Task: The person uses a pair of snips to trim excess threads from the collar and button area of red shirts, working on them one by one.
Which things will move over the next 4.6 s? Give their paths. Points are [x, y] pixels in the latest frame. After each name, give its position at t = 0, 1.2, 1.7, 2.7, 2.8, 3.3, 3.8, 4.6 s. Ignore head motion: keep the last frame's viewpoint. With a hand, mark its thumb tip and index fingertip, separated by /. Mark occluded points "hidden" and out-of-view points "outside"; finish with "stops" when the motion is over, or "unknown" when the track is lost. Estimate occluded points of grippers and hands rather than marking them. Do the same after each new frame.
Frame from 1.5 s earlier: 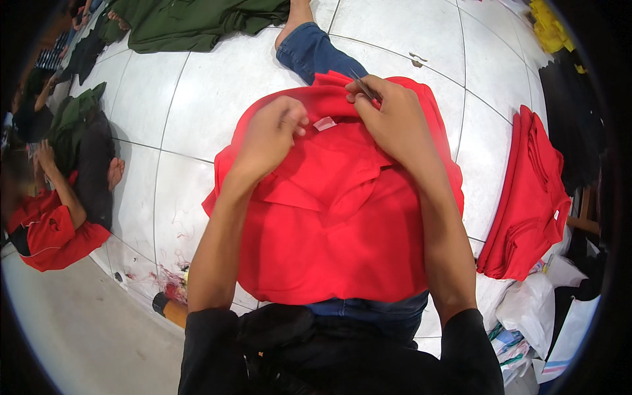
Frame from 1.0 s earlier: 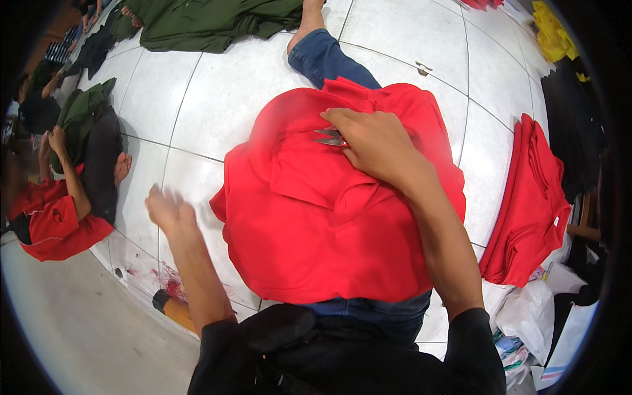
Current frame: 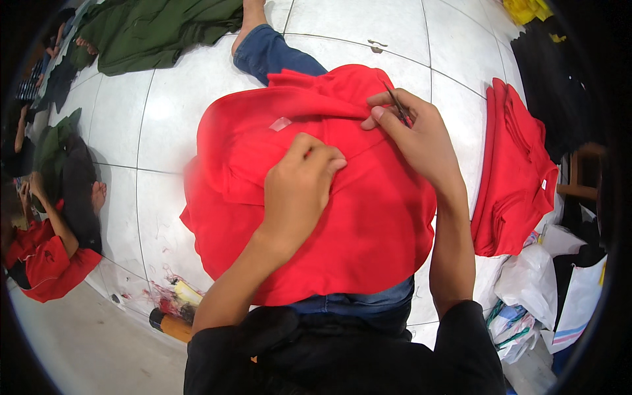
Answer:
red polo shirt: [318, 193] [302, 197] [299, 197] [281, 202] [286, 203] [296, 201] stops
red-handled thread snips: [400, 109] [354, 179] [357, 178] [326, 195] [316, 200] [373, 256] [330, 251] [334, 247]
left hand: [332, 158]/[329, 154] [325, 141]/[324, 149] [295, 146]/[309, 157] [160, 219]/[140, 210] [226, 211]/[217, 191] [282, 211]/[280, 203] [300, 245]/[297, 238] [300, 246]/[299, 230]
right hand: [380, 110]/[373, 105] [348, 178]/[360, 168] [349, 181]/[361, 168] [319, 203]/[319, 170] [314, 205]/[302, 169] [370, 255]/[361, 218] [336, 259]/[331, 238] [333, 254]/[333, 233]

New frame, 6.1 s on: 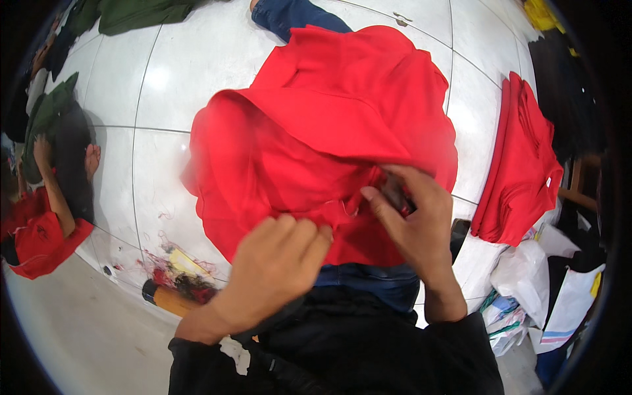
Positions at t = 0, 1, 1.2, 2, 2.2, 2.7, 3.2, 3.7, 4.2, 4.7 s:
red polo shirt: [324, 153] [319, 159] [321, 159] [315, 159] stops
red-handled thread snips: [397, 196] [383, 194] [381, 196] [356, 205] [362, 204] [342, 224] [342, 221] [337, 222] [333, 217] [361, 195]
left hand: [316, 246]/[319, 229] [320, 200]/[319, 196] [324, 204]/[323, 201] [316, 206]/[320, 193] [317, 201]/[314, 202] [293, 182]/[293, 199] [291, 184]/[293, 202] [291, 185]/[294, 204] [294, 196]/[290, 203] [304, 215]/[302, 206]
right hand: [367, 195]/[381, 172] [349, 199]/[365, 197] [350, 199]/[365, 187] [334, 209]/[351, 201] [336, 210]/[354, 202] [335, 228]/[347, 211] [331, 224]/[347, 213] [327, 224]/[346, 216] [327, 225]/[343, 203] [327, 206]/[350, 202]

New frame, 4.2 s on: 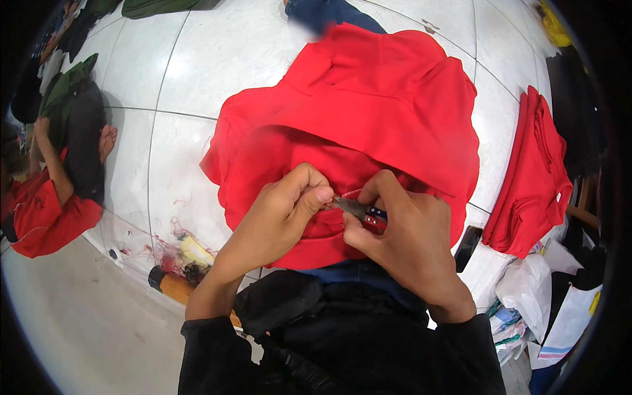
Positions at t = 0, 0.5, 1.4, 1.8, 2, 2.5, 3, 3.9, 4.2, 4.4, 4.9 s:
red polo shirt: [342, 153] [344, 152] [344, 154] [339, 155] [347, 156] [350, 152] [346, 151] [340, 139] [340, 139] [335, 135] [326, 135]
red-handled thread snips: [362, 212] [391, 193] [434, 190] [439, 167] [506, 120] [379, 126] [350, 62] [402, 55] [404, 47] [380, 49] [322, 91]
left hand: [327, 188]/[321, 196] [333, 209]/[331, 200] [146, 203]/[138, 202] [242, 163]/[221, 139] [224, 116]/[221, 124] [299, 91]/[288, 80] [293, 68]/[284, 63] [320, 74]/[321, 67] [320, 63]/[319, 68] [300, 55]/[300, 67] [288, 58]/[285, 76]
right hand: [355, 220]/[373, 199] [358, 201]/[379, 199] [412, 196]/[431, 164] [444, 159]/[454, 139] [477, 104]/[493, 108] [363, 116]/[378, 111] [346, 76]/[366, 67] [377, 49]/[386, 54] [382, 48]/[391, 52] [371, 53]/[385, 42] [316, 94]/[331, 79]

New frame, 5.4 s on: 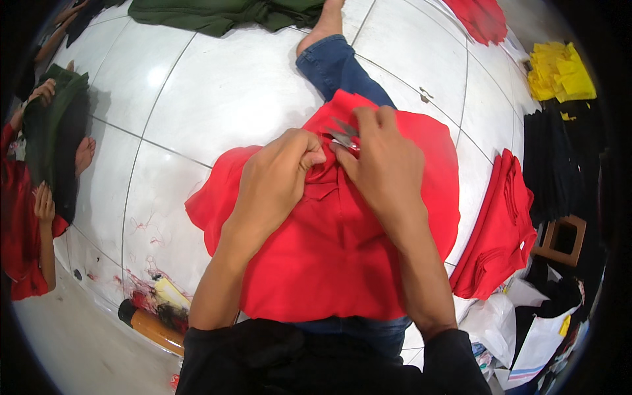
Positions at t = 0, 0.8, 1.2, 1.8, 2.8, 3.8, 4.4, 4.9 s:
red polo shirt: [331, 215] [335, 213] [350, 210] [353, 214] [341, 215] [343, 215] [343, 220] [338, 219]
red-handled thread snips: [348, 139] [447, 148] [449, 150] [440, 149] [385, 119] [389, 155] [387, 153] [389, 116]
left hand: [320, 150]/[310, 152] [333, 187]/[330, 187] [108, 212]/[116, 212] [344, 148]/[345, 138] [338, 128]/[337, 136] [129, 175]/[126, 170] [353, 169]/[349, 162] [224, 160]/[220, 146]
right hand: [345, 143]/[362, 122] [422, 140]/[423, 153] [426, 137]/[425, 151] [422, 138]/[420, 149] [379, 128]/[397, 117] [383, 166]/[399, 135] [384, 166]/[399, 128] [374, 125]/[389, 119]

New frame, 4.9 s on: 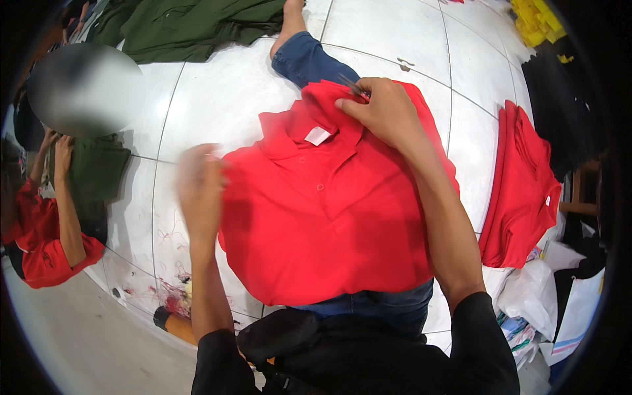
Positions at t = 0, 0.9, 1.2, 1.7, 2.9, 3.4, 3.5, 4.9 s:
red-handled thread snips: [357, 90] [363, 167] [356, 167] [348, 183] [343, 186] [337, 133] [340, 132] [338, 142]
left hand: [219, 161]/[216, 151] [323, 183]/[319, 177] [324, 180]/[324, 177] [329, 182]/[329, 178] [313, 184]/[308, 179] [302, 168]/[316, 139] [305, 164]/[316, 140] [317, 149]/[317, 145]
right hand: [342, 102]/[360, 93] [346, 176]/[356, 179] [335, 174]/[343, 174] [338, 186]/[341, 180] [328, 189]/[335, 180] [313, 142]/[334, 141] [316, 141]/[336, 140] [324, 154]/[335, 152]

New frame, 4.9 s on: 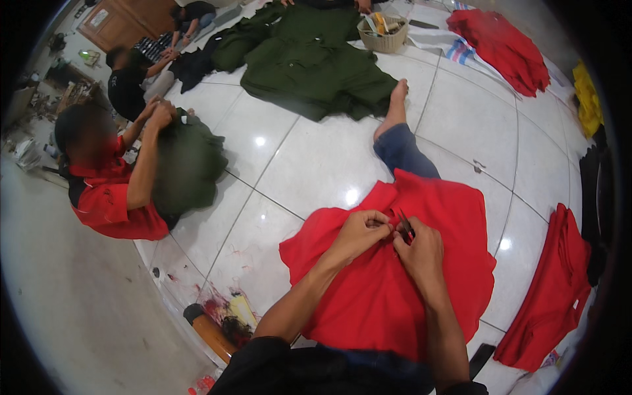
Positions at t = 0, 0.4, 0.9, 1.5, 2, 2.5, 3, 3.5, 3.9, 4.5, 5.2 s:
red polo shirt: [393, 265] [386, 267] [386, 268] [387, 267] [389, 265] [389, 264] [388, 266] [381, 264] [387, 265] [385, 288] [390, 296]
red-handled thread snips: [406, 227] [412, 228] [419, 219] [411, 222] [407, 228] [406, 228] [415, 222] [408, 247] [437, 241] [473, 276] [464, 347]
left hand: [389, 229]/[390, 225] [388, 226]/[385, 225] [388, 226]/[388, 215] [388, 237]/[389, 232] [386, 227]/[387, 223] [384, 226]/[385, 223] [376, 225]/[378, 213] [219, 249]/[215, 244] [367, 192]/[356, 188] outside/[378, 391] [389, 300]/[387, 291]
right hand: [394, 234]/[402, 234] [398, 233]/[401, 226] [402, 221]/[406, 217] [395, 230]/[403, 232] [395, 230]/[400, 228] [394, 236]/[399, 228] [399, 228]/[404, 219] [387, 249]/[391, 238] [422, 235]/[425, 226] [467, 267]/[468, 256] [445, 352]/[452, 344]

